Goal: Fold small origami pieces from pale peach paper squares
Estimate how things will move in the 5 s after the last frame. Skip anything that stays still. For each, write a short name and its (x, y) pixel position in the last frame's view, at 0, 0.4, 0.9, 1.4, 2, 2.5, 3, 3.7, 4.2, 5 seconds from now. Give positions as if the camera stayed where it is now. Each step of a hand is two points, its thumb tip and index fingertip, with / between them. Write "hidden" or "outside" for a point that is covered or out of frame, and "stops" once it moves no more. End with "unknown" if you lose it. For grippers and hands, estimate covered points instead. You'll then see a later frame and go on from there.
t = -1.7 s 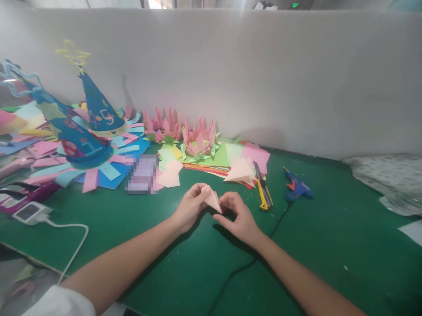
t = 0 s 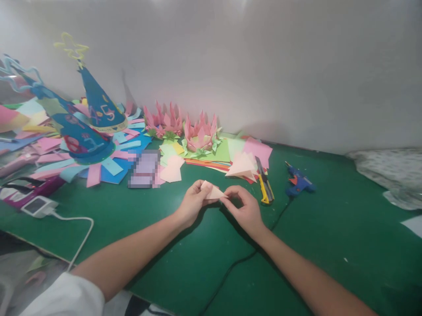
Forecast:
left hand: (213, 184)/(211, 190) (213, 183)/(209, 188) (214, 184)/(210, 189) (220, 190)/(212, 184) (220, 195)/(217, 190) (218, 197)/(218, 187) (219, 197)/(215, 185) (217, 203)/(220, 191) unknown
right hand: (223, 198)/(225, 198) (225, 196)/(226, 198) (224, 198)/(224, 201) (221, 201)/(220, 202) (221, 201)/(223, 204) (220, 200)/(219, 202) (222, 198)/(222, 201) (220, 201)/(217, 203) stops

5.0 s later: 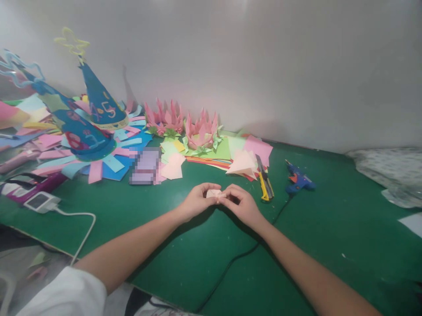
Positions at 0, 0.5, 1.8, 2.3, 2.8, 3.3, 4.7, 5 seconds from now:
right hand: (220, 198)/(220, 201) (220, 198)/(221, 201) (222, 194)/(225, 200) (222, 193)/(222, 201) (219, 197)/(223, 204) (220, 198)/(227, 208) (225, 193)/(223, 193) (226, 192)/(224, 193)

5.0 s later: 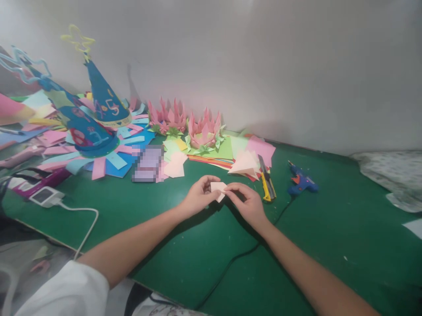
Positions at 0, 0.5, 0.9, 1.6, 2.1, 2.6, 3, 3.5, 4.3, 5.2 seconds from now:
left hand: (223, 193)/(219, 182) (226, 195)/(223, 186) (227, 196)/(223, 189) (222, 196)/(218, 187) (225, 197)/(220, 185) (222, 187)/(214, 182) (223, 191)/(223, 189) (219, 195)/(225, 192) (229, 201)/(225, 190) (227, 199)/(225, 191)
right hand: (228, 191)/(226, 193) (228, 191)/(228, 192) (228, 191)/(229, 194) (227, 194)/(229, 193) (227, 194)/(226, 194) (229, 192)/(226, 194) (223, 197)/(221, 197) (222, 199)/(221, 198) (224, 195)/(223, 198) (223, 194)/(227, 197)

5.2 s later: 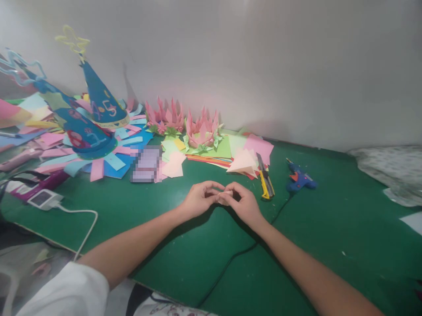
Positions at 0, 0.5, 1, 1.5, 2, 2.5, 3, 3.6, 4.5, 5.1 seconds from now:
folded pale peach origami paper: (223, 196) (223, 192) (221, 195) (218, 191) (218, 191) (221, 191) (222, 190) (220, 192) (220, 188) (214, 183)
left hand: (226, 198)/(224, 190) (223, 194)/(220, 184) (225, 193)/(219, 193) (224, 189)/(221, 190) (224, 188)/(222, 191) (225, 191)/(225, 192) (229, 197)/(226, 194) (221, 191)/(219, 190) (222, 187)/(221, 185) (217, 180)/(211, 178)
right hand: (222, 193)/(225, 196) (228, 188)/(225, 186) (227, 191)/(227, 192) (223, 196)/(219, 195) (225, 194)/(222, 195) (226, 193)/(227, 196) (227, 193)/(230, 194) (224, 194)/(227, 198) (222, 196)/(222, 194) (219, 187)/(217, 184)

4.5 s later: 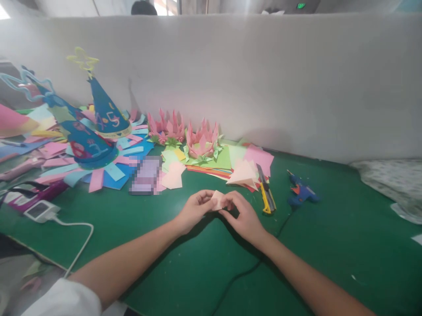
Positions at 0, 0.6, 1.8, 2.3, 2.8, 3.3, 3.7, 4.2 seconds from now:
left hand: (221, 201)/(221, 198) (217, 192)/(211, 190) (219, 198)/(215, 197) (218, 197)/(214, 198) (220, 199)/(213, 200) (221, 202)/(213, 201) (221, 199)/(213, 196) (218, 193)/(211, 191)
right hand: (222, 209)/(222, 207) (219, 200)/(217, 196) (222, 198)/(223, 202) (221, 199)/(223, 202) (220, 199)/(223, 203) (220, 200)/(222, 202) (220, 199)/(220, 201) (223, 197)/(218, 193)

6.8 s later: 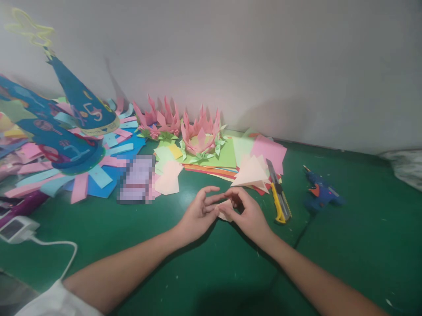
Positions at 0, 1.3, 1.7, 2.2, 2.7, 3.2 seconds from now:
folded pale peach origami paper: (225, 210) (225, 208) (221, 202) stops
left hand: (224, 208)/(218, 192) (224, 205)/(220, 214) (221, 198)/(215, 206) (222, 199)/(218, 208) (222, 198)/(222, 209) (222, 197)/(222, 208)
right hand: (223, 205)/(226, 199) (227, 206)/(231, 196) (227, 203)/(227, 204) (226, 206)/(222, 207) stops

